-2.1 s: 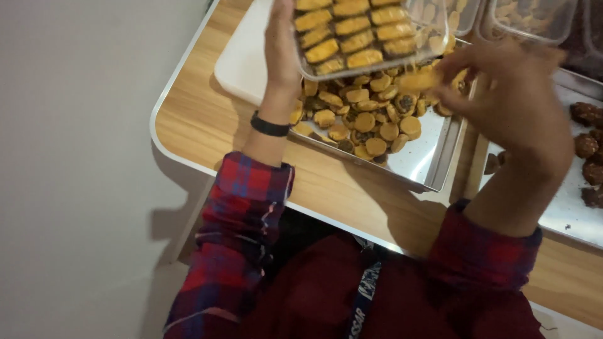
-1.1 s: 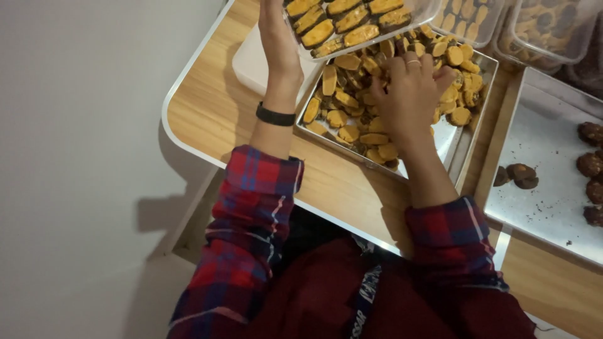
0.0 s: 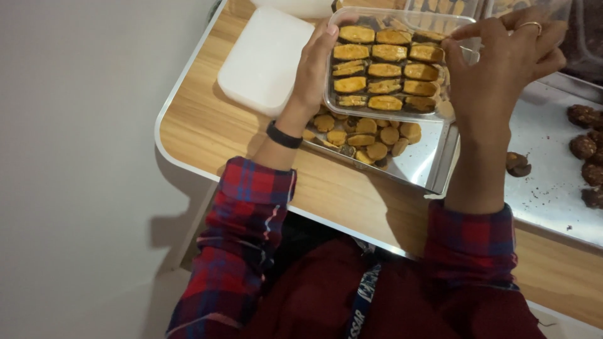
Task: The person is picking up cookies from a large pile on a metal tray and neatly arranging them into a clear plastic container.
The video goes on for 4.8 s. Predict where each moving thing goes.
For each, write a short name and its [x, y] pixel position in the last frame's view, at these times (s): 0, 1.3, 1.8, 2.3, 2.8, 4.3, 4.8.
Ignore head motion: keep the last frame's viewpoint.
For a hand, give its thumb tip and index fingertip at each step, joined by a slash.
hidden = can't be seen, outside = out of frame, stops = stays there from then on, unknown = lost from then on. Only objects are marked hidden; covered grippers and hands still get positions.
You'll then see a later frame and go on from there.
clear plastic container: [400, 64] [322, 16] [324, 17] [343, 25] [388, 50] [327, 12] [354, 28]
oblong golden cookie: [430, 37] hidden hidden hidden [413, 20] hidden outside
oblong golden cookie: hidden hidden hidden [404, 74] [430, 59] outside [406, 39]
oblong golden cookie: hidden hidden hidden hidden hidden [392, 57] [472, 33]
left hand: [334, 33]/[358, 20] [243, 17]/outside [243, 14]/outside [263, 17]/outside [314, 24]/[341, 15] [246, 14]/outside [277, 10]/outside
right hand: [451, 33]/[462, 34] [370, 91]/[369, 79] [363, 81]/[352, 60] [406, 77]/[414, 61] [431, 52]/[436, 52] [394, 60]/[391, 49] [495, 27]/[490, 11]

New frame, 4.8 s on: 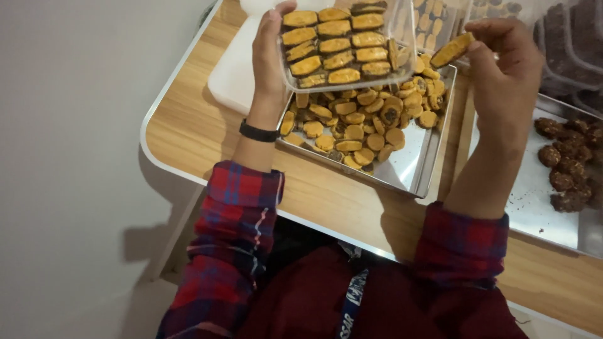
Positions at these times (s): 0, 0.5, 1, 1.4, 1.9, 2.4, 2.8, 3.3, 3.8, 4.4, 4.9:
clear plastic container: [346, 41] [375, 71] [377, 73] [359, 49] [302, 28] [318, 27] [338, 28] [372, 53] [374, 61] stops
oblong golden cookie: [368, 8] [405, 50] [402, 54] hidden hidden hidden outside [397, 23] [401, 33] stops
oblong golden cookie: [393, 53] [415, 101] [412, 102] [405, 65] [386, 41] [368, 18] [384, 34] hidden hidden hidden hidden
oblong golden cookie: [452, 50] [422, 68] [421, 67] [458, 38] [350, 107] [346, 110] [346, 110] hidden hidden hidden hidden
oblong golden cookie: hidden hidden hidden hidden hidden [397, 81] [437, 45] [425, 36] [424, 44] [421, 55] [420, 51]
left hand: [273, 21]/[294, 8] [317, 34]/[342, 27] [318, 37]/[342, 29] [285, 28]/[305, 12] [224, 21]/outside [238, 23]/outside [262, 22]/[280, 6] [310, 30]/[330, 22] [315, 34]/[337, 25] [318, 36]/[340, 29] [313, 30]/[335, 27]
right hand: [473, 45]/[468, 31] [437, 54]/[436, 46] [421, 72]/[433, 66] [468, 46]/[480, 24] [365, 96]/[361, 90] [390, 85]/[402, 86] [440, 52]/[439, 52] [415, 49]/[432, 46] [416, 56]/[432, 48] [433, 57]/[431, 45] [444, 54]/[427, 40]

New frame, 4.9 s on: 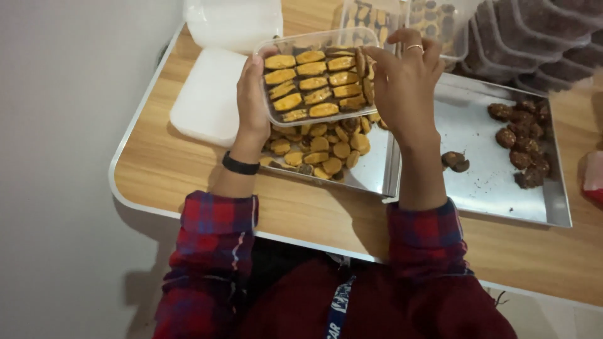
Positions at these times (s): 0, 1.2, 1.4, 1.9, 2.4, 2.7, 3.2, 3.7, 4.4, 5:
clear plastic container: [320, 77] [258, 42] [268, 41] [296, 59] [341, 96] [339, 91] [329, 82] [268, 59] [282, 55] [293, 59]
oblong golden cookie: [361, 62] [278, 9] [289, 13] [323, 39] hidden hidden hidden hidden hidden hidden
oblong golden cookie: hidden hidden hidden [308, 121] [302, 123] [300, 121] [296, 112] [244, 87] [259, 91] [266, 93]
left hand: [256, 58]/[277, 52] [188, 62]/[199, 44] [198, 58]/[211, 42] [230, 64]/[244, 46] [282, 75]/[305, 71] [277, 71]/[298, 64] [265, 68]/[285, 61] [194, 65]/[189, 41] [210, 64]/[220, 44] [219, 65]/[215, 37]
right hand: [383, 62]/[365, 52] [310, 122]/[297, 120] [308, 126]/[300, 120] [311, 128]/[312, 116] [306, 122]/[300, 116] [311, 117]/[300, 113] [319, 99]/[301, 86] [286, 137]/[294, 129] [285, 153]/[289, 140] [295, 149]/[290, 136]

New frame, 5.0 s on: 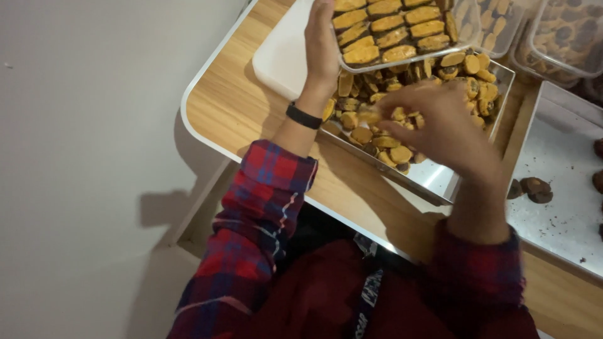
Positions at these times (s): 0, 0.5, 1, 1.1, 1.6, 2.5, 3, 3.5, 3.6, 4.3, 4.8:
clear plastic container: [405, 24] [456, 77] [452, 69] [449, 64] [442, 63] [381, 10] [399, 25] [456, 83] [455, 79] [451, 73] [391, 18]
oblong golden cookie: hidden [503, 77] [495, 66] [494, 64] [488, 55] outside outside hidden hidden hidden hidden
oblong golden cookie: [361, 55] [399, 102] [399, 100] [397, 95] [393, 93] [346, 51] [364, 62] [407, 114] [406, 111] [401, 105] [359, 54]
oblong golden cookie: [370, 115] [401, 84] [398, 81] [396, 77] [392, 76] [339, 36] [358, 46] [406, 97] [405, 93] [401, 88] [350, 40]
oblong golden cookie: hidden hidden hidden hidden hidden hidden [440, 90] [409, 70] [408, 72] [402, 62] [342, 19]
left hand: [325, 11]/outside [392, 38]/[415, 32] [386, 36]/[409, 29] [383, 32]/[405, 24] [378, 28]/[398, 22] outside [331, 6]/outside [394, 47]/[413, 42] [392, 47]/[411, 40] [385, 39]/[406, 33] [314, 9]/outside
right hand: [381, 122]/[380, 107] [418, 79]/[411, 69] [418, 75]/[410, 67] [417, 77]/[408, 72] [419, 78]/[413, 55] [383, 96]/[382, 98] [461, 90]/[454, 73] [418, 80]/[421, 62] [418, 80]/[419, 67] [441, 72]/[431, 50] [397, 113]/[398, 99]

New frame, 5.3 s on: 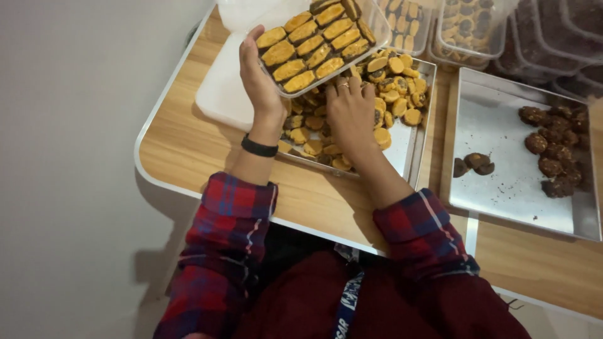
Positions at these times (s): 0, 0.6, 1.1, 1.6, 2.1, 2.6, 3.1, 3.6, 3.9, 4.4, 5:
clear plastic container: [322, 42] [305, 43] [362, 74] [383, 95] [376, 89] [321, 48] [293, 43] [299, 46] [337, 59] [367, 85] [369, 86]
oblong golden cookie: [299, 82] [289, 76] [332, 108] [347, 126] [341, 121] [296, 81] [276, 72] [280, 75] [308, 93] [328, 114] [331, 117]
oblong golden cookie: [288, 70] [278, 66] [327, 95] [343, 112] [338, 106] [285, 69] [265, 61] [268, 64] [301, 79] [326, 99] [330, 101]
oblong golden cookie: [278, 53] [268, 52] [322, 76] [337, 95] [335, 90] [276, 54] [253, 50] [257, 52] [296, 63] [325, 82] [330, 85]
oblong golden cookie: hidden [492, 38] [359, 61] [335, 77] [334, 74] [268, 40] [277, 42] [286, 45] [291, 46] [324, 67] [331, 70]
oblong golden cookie: hidden hidden hidden hidden hidden hidden hidden [295, 131] [337, 71] [333, 54] [330, 56]
left hand: [249, 48]/[261, 29] [239, 51]/[248, 32] [298, 58]/[317, 47] [320, 67]/[339, 58] [316, 65]/[337, 58] [247, 51]/[253, 29] [220, 45]/[219, 20] [226, 48]/[220, 23] [267, 50]/[282, 34] [307, 56]/[327, 41] [312, 61]/[317, 45]
right hand: [338, 102]/[336, 96] [504, 42]/[518, 18] [359, 63]/[362, 55] [335, 76]/[330, 63] [346, 77]/[339, 71] [327, 113]/[317, 104] [284, 104]/[276, 88] [299, 126]/[301, 123] [346, 76]/[350, 71] [354, 61]/[348, 55] [345, 58]/[347, 53]

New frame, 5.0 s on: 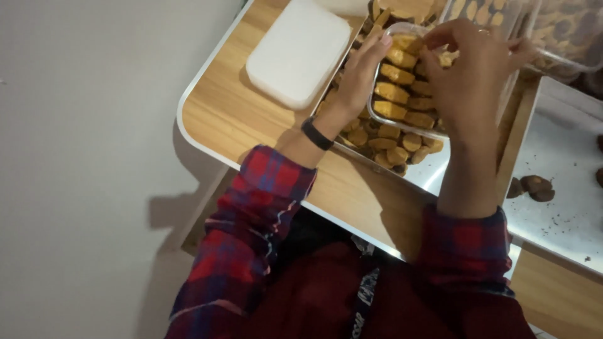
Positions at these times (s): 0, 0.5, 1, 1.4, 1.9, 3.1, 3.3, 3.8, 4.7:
clear plastic container: [441, 83] [442, 87] [443, 88] [437, 79] [432, 62] [375, 0] [378, 5] [420, 47] [394, 25]
oblong golden cookie: hidden hidden hidden hidden hidden outside outside [471, 31] hidden
oblong golden cookie: [389, 110] [389, 110] [391, 112] [386, 106] [385, 94] [344, 51] [351, 52] [374, 85] [356, 61]
oblong golden cookie: [392, 92] [391, 92] [394, 95] [387, 88] [384, 76] [334, 36] [341, 38] [372, 67] [349, 46]
oblong golden cookie: [397, 74] [396, 75] [397, 77] [392, 70] [385, 59] [327, 19] [335, 22] [371, 50] [344, 29]
oblong golden cookie: [401, 58] [401, 60] [401, 60] [395, 55] [385, 44] [320, 5] [328, 8] [370, 35] [338, 15]
oblong golden cookie: [407, 42] [407, 45] [405, 45] [396, 38] [388, 28] outside outside [371, 20] hidden
oblong golden cookie: hidden hidden hidden hidden hidden [364, 78] [392, 88] [413, 83] [393, 48]
left hand: [387, 45]/[390, 27] [388, 44]/[387, 28] [391, 41]/[397, 27] [383, 29]/[405, 24] [365, 23]/[377, 27] outside [301, 2]/outside [347, 20]/[370, 10] [310, 24]/outside
right hand: [424, 48]/[428, 42] [422, 55]/[411, 32] [425, 48]/[402, 37] [430, 56]/[408, 32] [436, 66]/[406, 34] [376, 81]/[377, 79] [405, 85]/[401, 83] [433, 71]/[419, 77] [430, 65]/[426, 58]

